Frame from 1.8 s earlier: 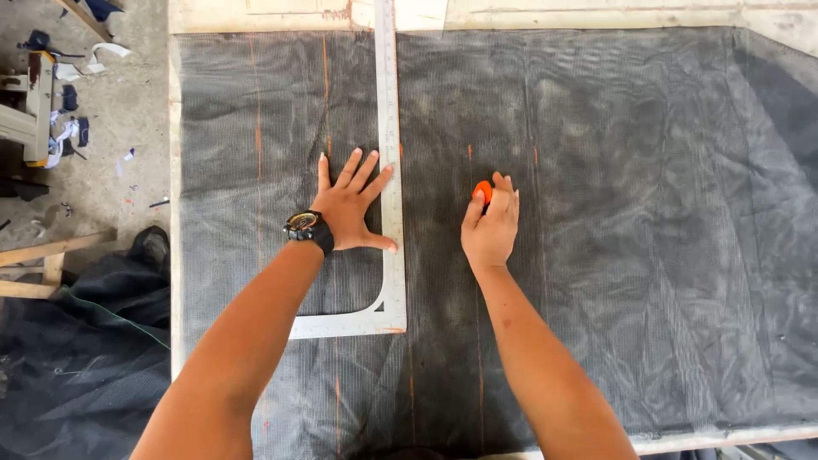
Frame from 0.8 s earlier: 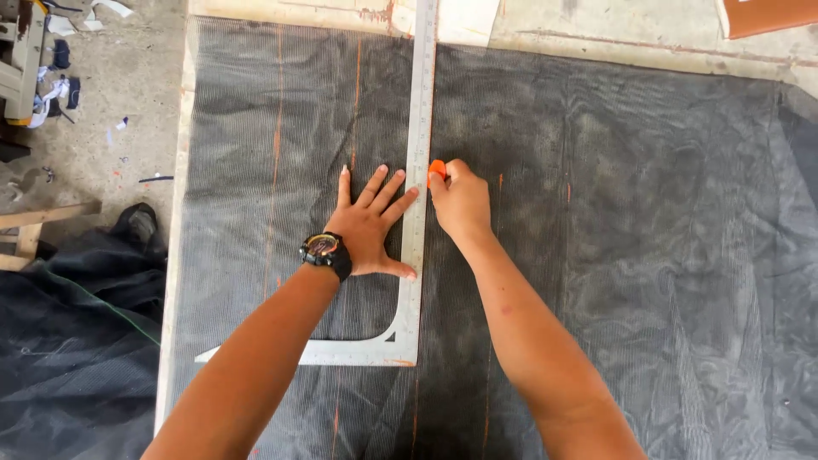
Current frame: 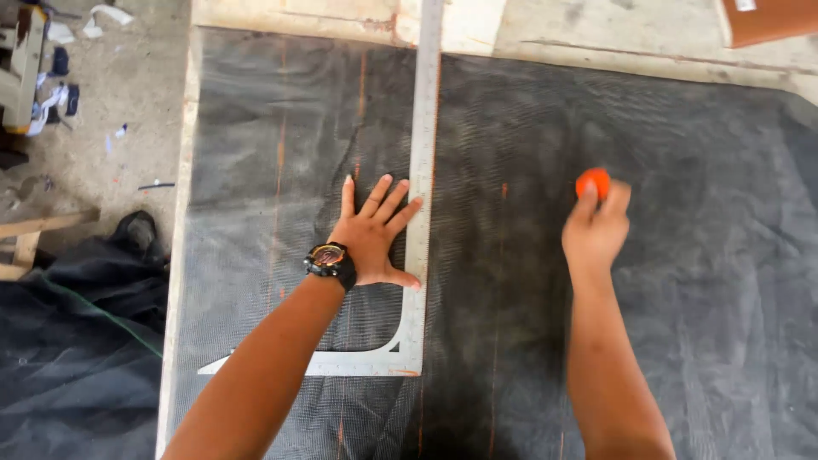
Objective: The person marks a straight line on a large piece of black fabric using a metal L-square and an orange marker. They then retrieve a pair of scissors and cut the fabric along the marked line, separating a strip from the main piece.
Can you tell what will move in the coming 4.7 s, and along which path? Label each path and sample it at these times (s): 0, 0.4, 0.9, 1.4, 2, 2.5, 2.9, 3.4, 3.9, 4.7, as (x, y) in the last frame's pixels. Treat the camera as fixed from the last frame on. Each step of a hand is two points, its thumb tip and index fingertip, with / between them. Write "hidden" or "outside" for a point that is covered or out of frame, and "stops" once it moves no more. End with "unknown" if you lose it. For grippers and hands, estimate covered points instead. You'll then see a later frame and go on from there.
metal L-square ruler: (418, 239) (434, 266) (494, 243) (492, 240) (490, 241) (490, 242) (491, 237) (493, 248) (477, 238) (545, 261)
orange tailor's chalk: (592, 184) (593, 236) (589, 233) (589, 235) (516, 186) (514, 132) (567, 10) (678, 321) (667, 318) (670, 326)
left hand: (422, 288)/(417, 202) (441, 324)/(435, 234) (496, 301)/(493, 215) (493, 298)/(492, 213) (494, 298)/(490, 214) (494, 296)/(489, 213) (497, 294)/(493, 208) (497, 300)/(492, 214) (493, 232)/(470, 211) (556, 259)/(530, 235)
right hand: (591, 188)/(599, 186) (589, 236)/(600, 232) (585, 235)/(597, 234) (587, 236)/(596, 234) (514, 190)/(516, 194) (507, 137)/(518, 144) (570, 13)/(564, 16) (679, 324)/(687, 328) (665, 319)/(673, 320) (671, 327)/(672, 324)

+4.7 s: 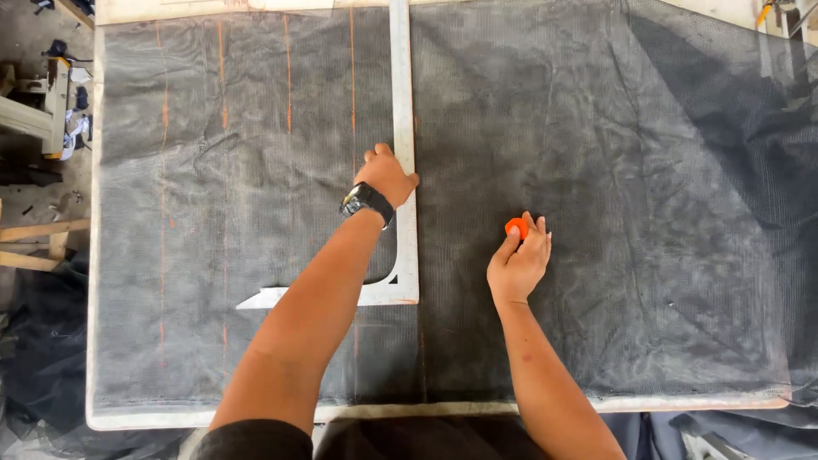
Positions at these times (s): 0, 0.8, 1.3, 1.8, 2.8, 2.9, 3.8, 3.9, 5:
metal L-square ruler: (405, 185) (404, 174) (395, 175) (397, 178) (378, 146) (378, 147) (387, 175) (402, 180) (664, 177)
orange tailor's chalk: (516, 229) (516, 229) (516, 230) (515, 230) (423, 102) (424, 64) (504, 314) (514, 314) (582, 384)
left hand: (415, 182)/(385, 162) (407, 216)/(398, 146) (407, 215)/(398, 144) (407, 216)/(399, 145) (406, 215)/(399, 145) (406, 218)/(400, 148) (399, 279)/(389, 243) (383, 319)/(376, 282) (568, 322)/(574, 274)
right hand: (514, 228)/(521, 227) (513, 230)/(520, 228) (513, 231)/(520, 228) (512, 231)/(518, 230) (417, 105)/(429, 113) (419, 63)/(430, 72) (498, 316)/(492, 304) (509, 313)/(501, 303) (576, 379)/(572, 367)

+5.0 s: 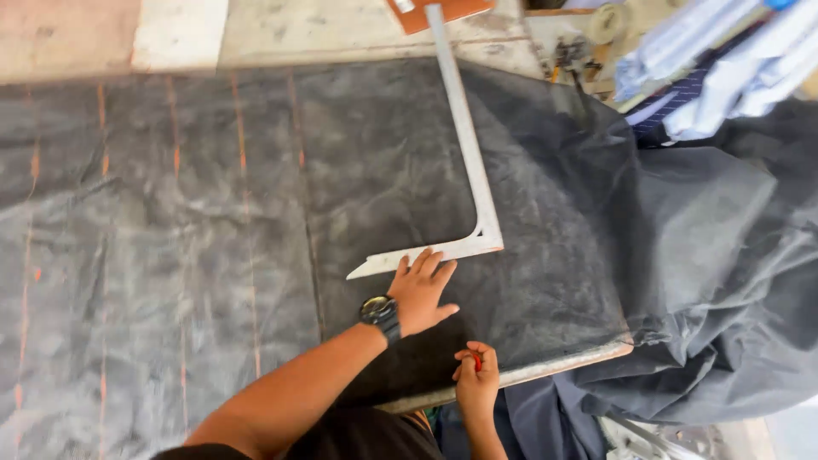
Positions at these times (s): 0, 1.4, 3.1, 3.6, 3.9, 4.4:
metal L-square ruler: (473, 162) (518, 175) stops
orange tailor's chalk: (477, 362) (244, 354) hidden hidden hidden hidden
left hand: (454, 307)/(451, 264) outside outside outside outside outside
right hand: (471, 358)/(467, 349) (250, 351)/(246, 347) unknown

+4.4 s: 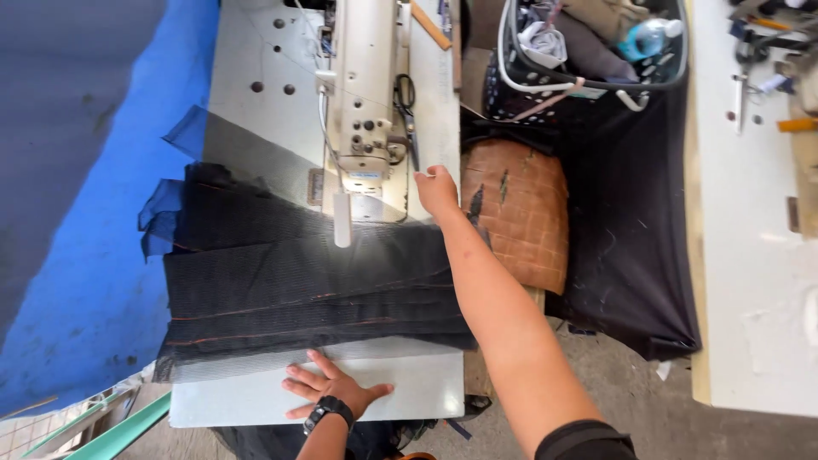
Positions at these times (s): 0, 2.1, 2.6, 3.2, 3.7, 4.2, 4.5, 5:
black-handled scissors: (409, 120) hidden hidden hidden hidden (404, 121) (409, 122) (542, 332)
right hand: (420, 170)/(429, 169) outside outside outside (473, 367)/(477, 355) (412, 165)/(411, 167) (419, 161)/(416, 161) (561, 378)/(551, 386)

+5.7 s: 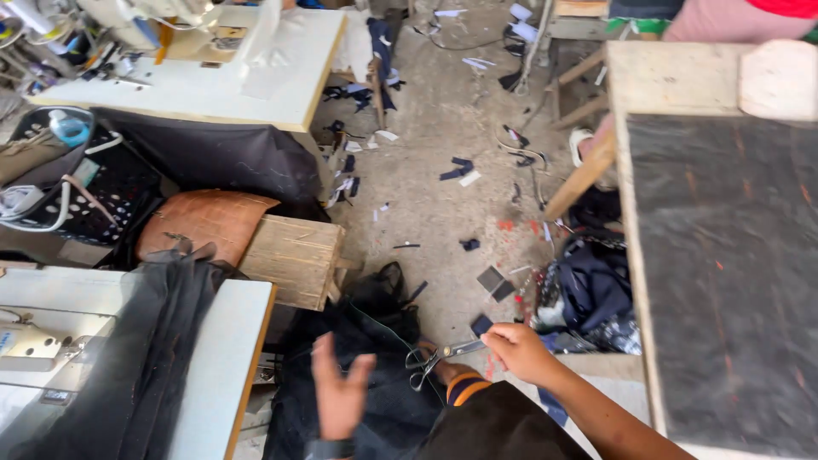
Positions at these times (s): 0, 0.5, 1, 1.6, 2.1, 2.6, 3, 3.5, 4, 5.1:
black-handled scissors: (445, 354) (535, 385) outside outside outside outside outside outside outside outside
left hand: (368, 360)/(330, 338) (540, 390)/(526, 409) (630, 423)/(656, 448) (734, 424)/(693, 391) (688, 400)/(662, 392) (682, 401)/(653, 392) (668, 396)/(648, 391) (657, 397)/(608, 380) (673, 419)/(676, 412) (690, 416)/(670, 416)
right hand: (484, 336)/(499, 357) (572, 388)/(569, 399) outside outside outside outside outside outside outside outside

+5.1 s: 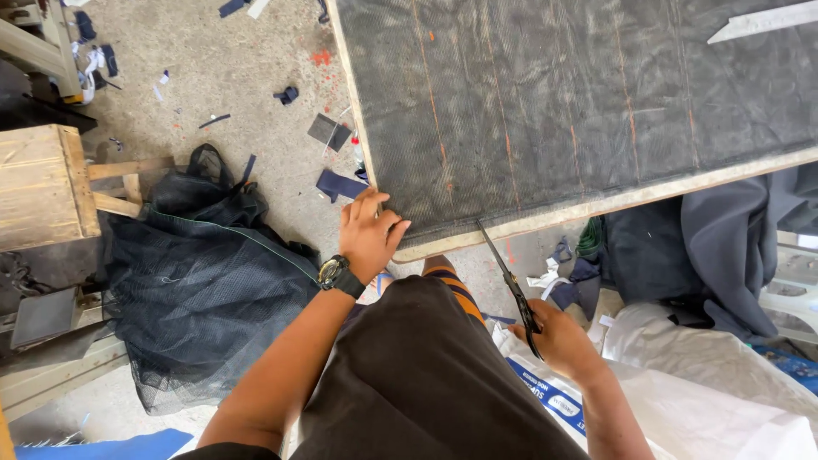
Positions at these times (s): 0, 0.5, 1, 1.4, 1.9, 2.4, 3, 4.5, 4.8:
black-handled scissors: (509, 279) (494, 295) (469, 266) (468, 265) (466, 256) (460, 236) (455, 201) (442, 151) (443, 149)
left hand: (407, 221)/(395, 227) (409, 219)/(396, 206) (394, 223)/(394, 223) (393, 223)/(392, 223) (395, 222)/(395, 221) (387, 225)/(387, 224) (399, 219)/(400, 218) (390, 183)/(336, 161) (421, 153)/(408, 114)
right hand: (508, 327)/(521, 315) (494, 346)/(493, 328) (459, 316)/(465, 300) (454, 310)/(462, 294) (453, 302)/(463, 289) (447, 279)/(457, 271) (443, 240)/(453, 239) (427, 188)/(440, 191) (429, 185)/(441, 190)

